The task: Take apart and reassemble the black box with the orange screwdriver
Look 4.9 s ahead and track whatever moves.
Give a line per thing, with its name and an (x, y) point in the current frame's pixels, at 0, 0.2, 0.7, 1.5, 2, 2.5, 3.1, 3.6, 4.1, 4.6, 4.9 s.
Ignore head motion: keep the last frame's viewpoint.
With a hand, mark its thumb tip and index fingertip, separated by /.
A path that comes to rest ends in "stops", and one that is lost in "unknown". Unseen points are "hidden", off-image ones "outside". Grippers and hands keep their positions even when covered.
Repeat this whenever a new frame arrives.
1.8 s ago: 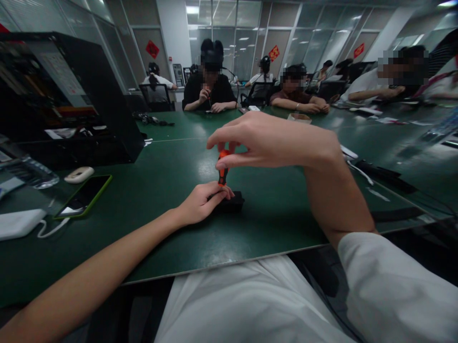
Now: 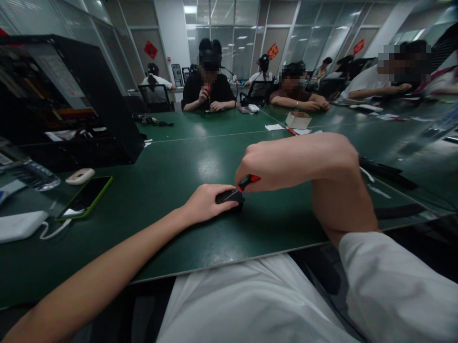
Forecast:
orange and black screwdriver: (243, 184) (256, 173) (252, 173) (255, 170) (264, 174) (266, 182) (261, 186) (255, 187) (250, 183) (241, 187) (239, 189)
left hand: (236, 204)/(238, 193) (236, 205)/(236, 194) (234, 204)/(234, 194) (234, 204)/(235, 194) (234, 205)/(234, 194) (234, 204)/(232, 193) (234, 204)/(233, 193) (233, 203)/(233, 192) (233, 203)/(233, 191) (228, 204)/(231, 190) (223, 209)/(227, 190)
right hand: (249, 185)/(251, 190) (260, 175)/(261, 180) (257, 177)/(252, 182) (259, 173)/(252, 177) (264, 185)/(258, 186) (265, 189)/(257, 190) (259, 195)/(255, 195) (249, 195)/(252, 197) (242, 193)/(243, 188) (238, 193)/(232, 189) (237, 192)/(230, 189)

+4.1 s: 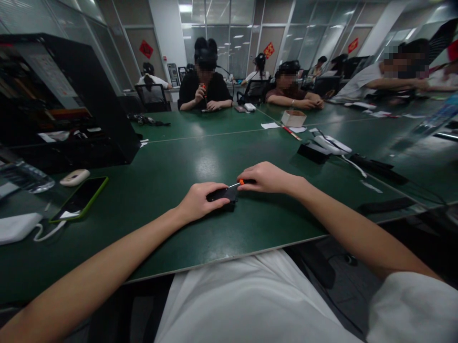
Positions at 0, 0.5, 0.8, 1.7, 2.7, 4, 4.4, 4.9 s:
orange and black screwdriver: (245, 181) (237, 185) (235, 187) (235, 186) (238, 183) (227, 183) stops
flat black box lid: (220, 193) (218, 193) (216, 195) (216, 194) (206, 171) (204, 172) (204, 172) (201, 170)
left hand: (228, 200)/(228, 189) (224, 202)/(226, 188) (218, 206)/(222, 188) (214, 203)/(215, 190) (200, 166)/(202, 185) (199, 169)/(204, 169) (198, 175)/(204, 168) (190, 165)/(198, 167)
right hand: (238, 191)/(239, 186) (234, 190)/(227, 187) (233, 190)/(226, 187) (233, 190)/(227, 188) (232, 188)/(228, 183) (221, 208)/(212, 191) (218, 210)/(209, 195) (211, 213)/(203, 195)

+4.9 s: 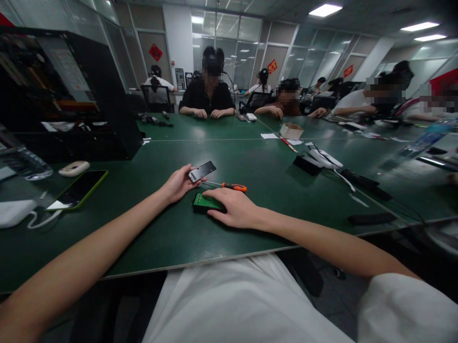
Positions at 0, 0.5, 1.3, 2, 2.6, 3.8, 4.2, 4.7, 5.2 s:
black box with green circuit board: (210, 204) (312, 173) (335, 186) stops
flat black box lid: (202, 171) (201, 170) (202, 173) (212, 184) (211, 191) (218, 192) (222, 201) (343, 170) (341, 178)
left hand: (191, 166)/(199, 168) (190, 165)/(198, 168) (192, 167)/(198, 168) (209, 176)/(213, 180) (208, 177)/(213, 179) (216, 188)/(220, 192) (218, 191)/(222, 192) (222, 191)/(224, 196) (222, 193)/(223, 199)
right hand: (209, 213)/(203, 196) (307, 178)/(310, 166) (328, 185)/(337, 178) (227, 174)/(223, 169) (216, 182)/(214, 185) (224, 183)/(217, 186) (221, 192)/(214, 199) (338, 172)/(348, 173) (337, 180)/(347, 181)

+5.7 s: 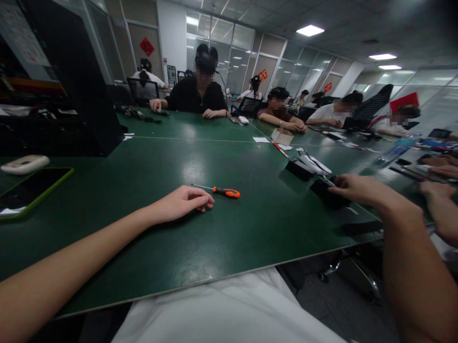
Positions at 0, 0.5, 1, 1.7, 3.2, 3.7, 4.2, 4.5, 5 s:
closed black box: (299, 171) (299, 171) (299, 171) (299, 171) (299, 171) (298, 171) (300, 170) (294, 169) (219, 212)
left hand: (213, 200)/(214, 205) (213, 200)/(214, 207) (213, 201)/(215, 207) (214, 202)/(214, 208) (212, 204)/(214, 210) (212, 205)/(214, 211) (211, 207)/(215, 210) (212, 205)/(214, 210) (206, 184)/(212, 190)
right hand: (328, 188)/(335, 188) (334, 184)/(330, 179) (327, 191)/(317, 181) (325, 190)/(317, 181) (315, 183)/(316, 185) (304, 183)/(308, 181) (306, 169)/(317, 170) (294, 169)/(302, 171) (231, 223)/(240, 214)

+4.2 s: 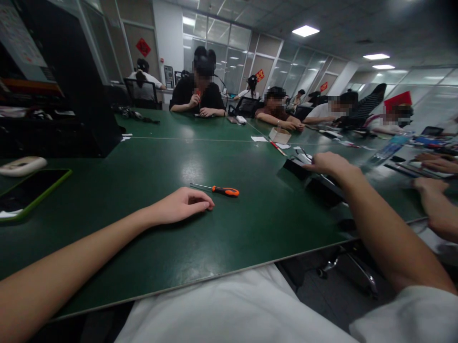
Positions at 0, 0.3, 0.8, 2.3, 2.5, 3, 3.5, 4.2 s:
orange and black screwdriver: (218, 190) (218, 190) (218, 190) (234, 169) (235, 165) (229, 169) stops
closed black box: (298, 169) (292, 167) (219, 210) (209, 209) stops
left hand: (211, 206)/(214, 209) (211, 204)/(213, 208) (205, 183)/(211, 189) (219, 212)/(220, 202) (219, 212)/(220, 201) (219, 212)/(219, 200) (218, 212)/(219, 200) (206, 219)/(214, 201)
right hand: (304, 167)/(314, 168) (291, 167)/(299, 170) (231, 221)/(239, 213) (232, 166)/(239, 163) (231, 159)/(239, 156) (225, 164)/(230, 163) (223, 170)/(221, 172) (222, 167)/(219, 171)

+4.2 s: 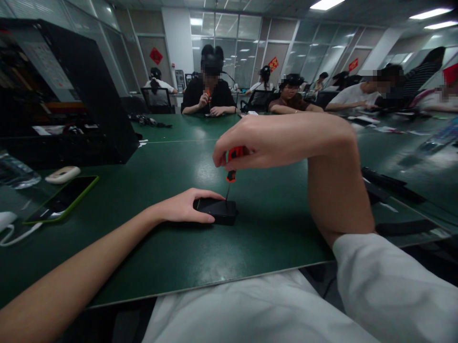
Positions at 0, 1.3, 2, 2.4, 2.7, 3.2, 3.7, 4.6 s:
orange and black screwdriver: (232, 171) (229, 171) (218, 178) (214, 178) (215, 179) (214, 182) (214, 186) (222, 186)
left hand: (216, 221)/(225, 202) (209, 222)/(217, 204) (213, 220)/(219, 201) (219, 201)/(227, 203) (221, 201)/(223, 209) (221, 202)/(224, 209) (224, 204)/(229, 208) (224, 205)/(229, 209)
right hand: (227, 170)/(224, 173) (232, 167)/(224, 164) (224, 173)/(213, 176) (218, 177)/(208, 178) (212, 163)/(212, 170) (218, 163)/(212, 176) (207, 169)/(210, 168) (208, 179)/(209, 170)

